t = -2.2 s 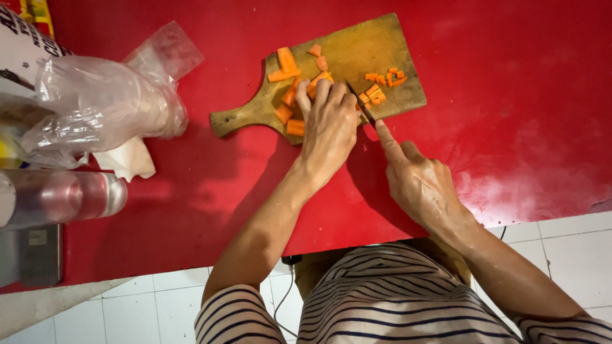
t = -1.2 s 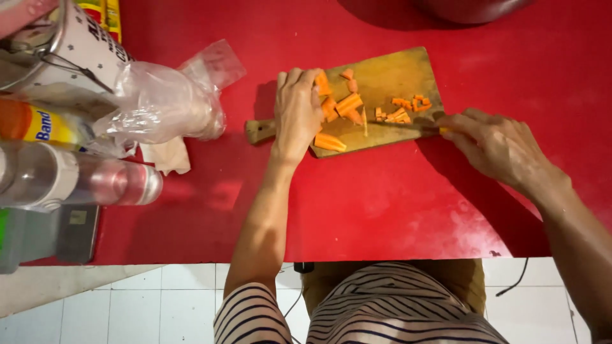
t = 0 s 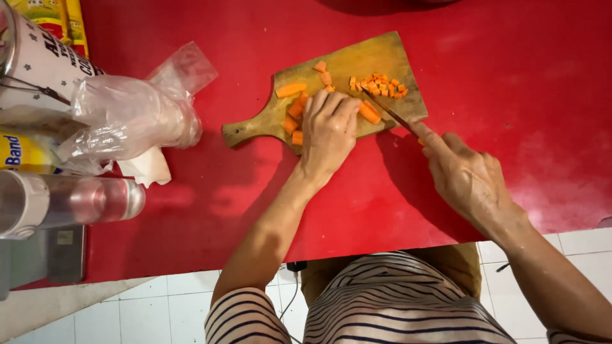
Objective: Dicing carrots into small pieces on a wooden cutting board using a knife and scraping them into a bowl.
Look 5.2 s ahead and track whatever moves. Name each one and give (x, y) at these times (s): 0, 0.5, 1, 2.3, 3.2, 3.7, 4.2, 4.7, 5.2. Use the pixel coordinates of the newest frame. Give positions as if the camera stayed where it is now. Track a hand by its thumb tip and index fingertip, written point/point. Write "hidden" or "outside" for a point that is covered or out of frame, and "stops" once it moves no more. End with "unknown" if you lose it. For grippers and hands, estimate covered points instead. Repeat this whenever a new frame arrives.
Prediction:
yellow-handled knife: (400, 120) (389, 125) (384, 119) (407, 116) (396, 129) (397, 131) (392, 128) (386, 131) (382, 122)
left hand: (356, 105)/(359, 104) (359, 110)/(359, 112) (358, 114)/(361, 119) (355, 120)/(373, 107) (362, 124)/(362, 112) (363, 127)/(365, 117) (359, 127)/(364, 117) (360, 125)/(360, 118) (362, 126)/(357, 113)
right hand: (431, 155)/(417, 119) (433, 164)/(404, 128) (421, 156)/(397, 122) (439, 149)/(423, 115) (432, 168)/(411, 138) (433, 171)/(410, 139) (431, 169)/(404, 137) (424, 173)/(399, 139) (412, 160)/(394, 130)

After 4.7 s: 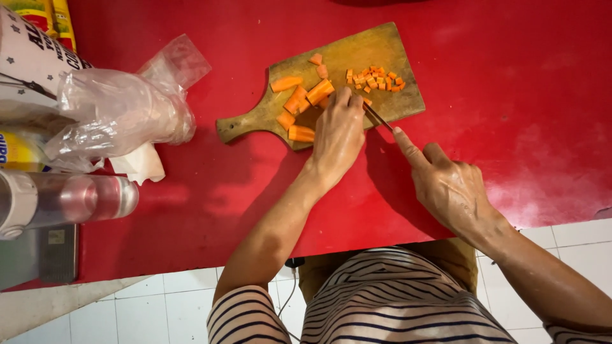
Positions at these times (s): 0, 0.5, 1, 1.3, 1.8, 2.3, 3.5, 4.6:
yellow-handled knife: (384, 123) (380, 114) (378, 125) (378, 127) (376, 119) (373, 128) (369, 122) (390, 98)
thick carrot chunk: (364, 102) (357, 107) (361, 104) (361, 104) (356, 111) (354, 112) (362, 103) hidden
left hand: (358, 117)/(358, 110) (360, 118)/(355, 105) (353, 120)/(352, 114) (353, 120)/(351, 115) (352, 122)/(348, 114) (351, 120)/(347, 114) (341, 117)/(338, 103) (257, 141)/(266, 96)
right hand: (422, 165)/(398, 131) (411, 152)/(392, 122) (412, 166)/(390, 130) (408, 173)/(386, 133) (406, 157)/(388, 128) (408, 169)/(384, 136) (403, 153)/(386, 126) (420, 121)/(422, 107)

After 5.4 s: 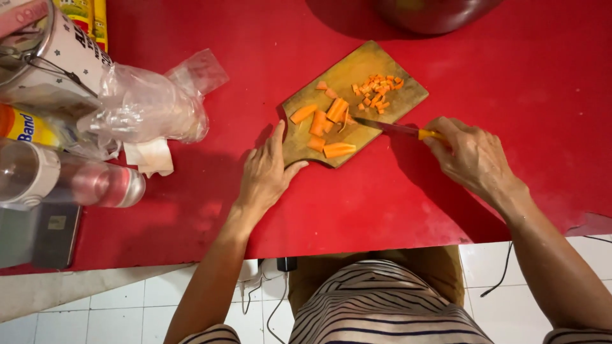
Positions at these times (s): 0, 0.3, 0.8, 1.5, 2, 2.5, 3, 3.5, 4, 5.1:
yellow-handled knife: (400, 129) (393, 124) outside outside outside (406, 78) (401, 84) (400, 84) (401, 85) (407, 125)
wooden cutting board: (350, 107) (336, 107) (337, 8) outside (348, 98) (353, 116) stops
pile of diced carrot: (377, 92) (377, 92) outside hidden hidden hidden hidden hidden hidden hidden
tapered carrot slice: (303, 114) (303, 114) (303, 114) (303, 114) (303, 114) (303, 114) (306, 111) (309, 109) (312, 108) (393, 102)
left hand: (307, 163)/(280, 123) (291, 171)/(258, 129) (288, 89)/(240, 17) (308, 66)/outside (280, 165)/(248, 115) (290, 159)/(280, 129) (349, 133)/(338, 127) (320, 97)/(319, 101) (307, 121)/(310, 110) (386, 123)/(388, 119)
right hand: (429, 138)/(430, 130) (424, 130)/(425, 121) (466, 6)/outside outside (521, 1)/outside (420, 87)/(423, 78) (417, 100)/(415, 88) (416, 101)/(414, 88) (417, 101)/(415, 87) (424, 165)/(412, 130)

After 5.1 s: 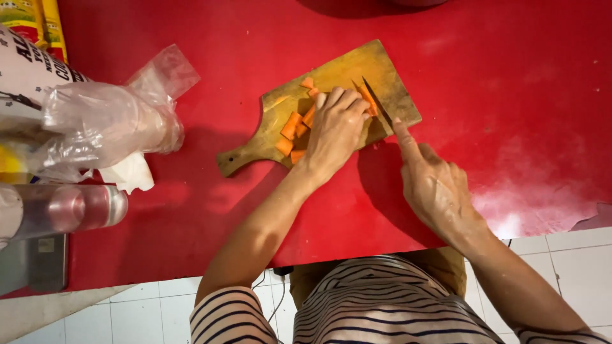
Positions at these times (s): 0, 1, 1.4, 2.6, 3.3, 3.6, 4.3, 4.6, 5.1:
yellow-handled knife: (388, 118) (378, 112) (382, 114) (393, 122) (387, 122) (382, 118) (378, 117) (380, 121) (373, 114)
tapered carrot slice: (366, 100) (371, 89) (364, 111) (374, 105) (369, 103) (362, 101) (358, 106) (359, 109) (354, 112)
left hand: (366, 115)/(369, 110) (360, 107)/(366, 108) (369, 105)/(368, 100) (371, 114)/(373, 102) (362, 129)/(371, 99) (361, 129)/(370, 100) (354, 123)/(364, 106) (355, 117)/(363, 108) (355, 125)/(360, 113)
right hand: (409, 161)/(395, 123) (397, 168)/(385, 122) (398, 155)/(392, 116) (413, 166)/(401, 129) (406, 163)/(393, 126) (402, 163)/(389, 126) (394, 159)/(382, 122) (396, 161)/(384, 126) (391, 156)/(381, 119)

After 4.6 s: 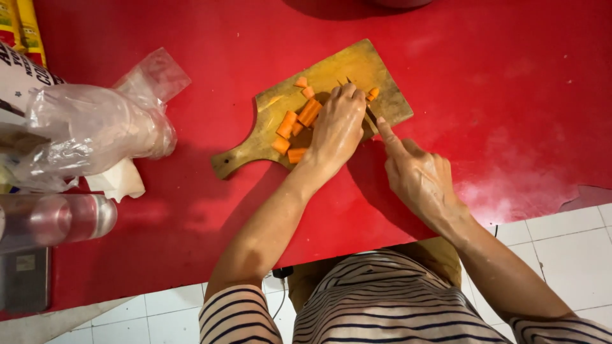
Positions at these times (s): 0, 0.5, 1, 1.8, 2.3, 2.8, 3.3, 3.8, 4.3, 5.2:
yellow-handled knife: (375, 118) (367, 112) (365, 115) (363, 107) (369, 111) (417, 112) (393, 70) (391, 88) (396, 102) (376, 129)
ridged carrot chunk: (309, 112) (309, 112) (309, 112) hidden hidden hidden hidden (313, 109) (356, 110) (354, 118)
left hand: (349, 116)/(358, 107) (350, 124)/(354, 112) (344, 122)/(351, 114) (329, 93)/(333, 89) (347, 121)/(352, 97) (352, 115)/(351, 82) (344, 82)/(355, 75) (314, 107)/(303, 109) (342, 107)/(347, 109) (353, 129)/(349, 112)
right hand: (393, 157)/(379, 123) (387, 152)/(375, 117) (384, 159)/(371, 121) (385, 139)/(378, 111) (391, 135)/(393, 116) (445, 122)/(442, 109) (421, 65)/(413, 55) (426, 85)/(421, 75) (418, 127)/(428, 115) (407, 172)/(384, 132)

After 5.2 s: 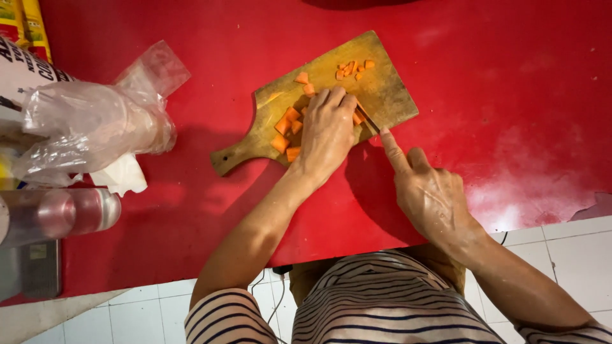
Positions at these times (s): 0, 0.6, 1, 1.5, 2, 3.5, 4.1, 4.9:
yellow-handled knife: (378, 129) (368, 118) (367, 126) (367, 111) (393, 121) (376, 122) (371, 133) (369, 133)
ridged carrot chunk: (357, 116) (356, 115) (356, 109) (353, 114) (363, 110) (365, 104) (363, 107) (359, 107)
left hand: (355, 126)/(351, 110) (347, 119)/(347, 113) (346, 117)/(347, 114) (346, 118)/(350, 107) (354, 120)/(355, 118) (351, 138)/(356, 113) (350, 133)/(352, 114) (345, 131)/(346, 120)
right hand: (408, 175)/(386, 132) (398, 164)/(379, 122) (398, 174)/(377, 130) (388, 146)/(378, 117) (417, 164)/(404, 129) (401, 168)/(384, 132) (397, 178)/(378, 141) (394, 175)/(378, 139)

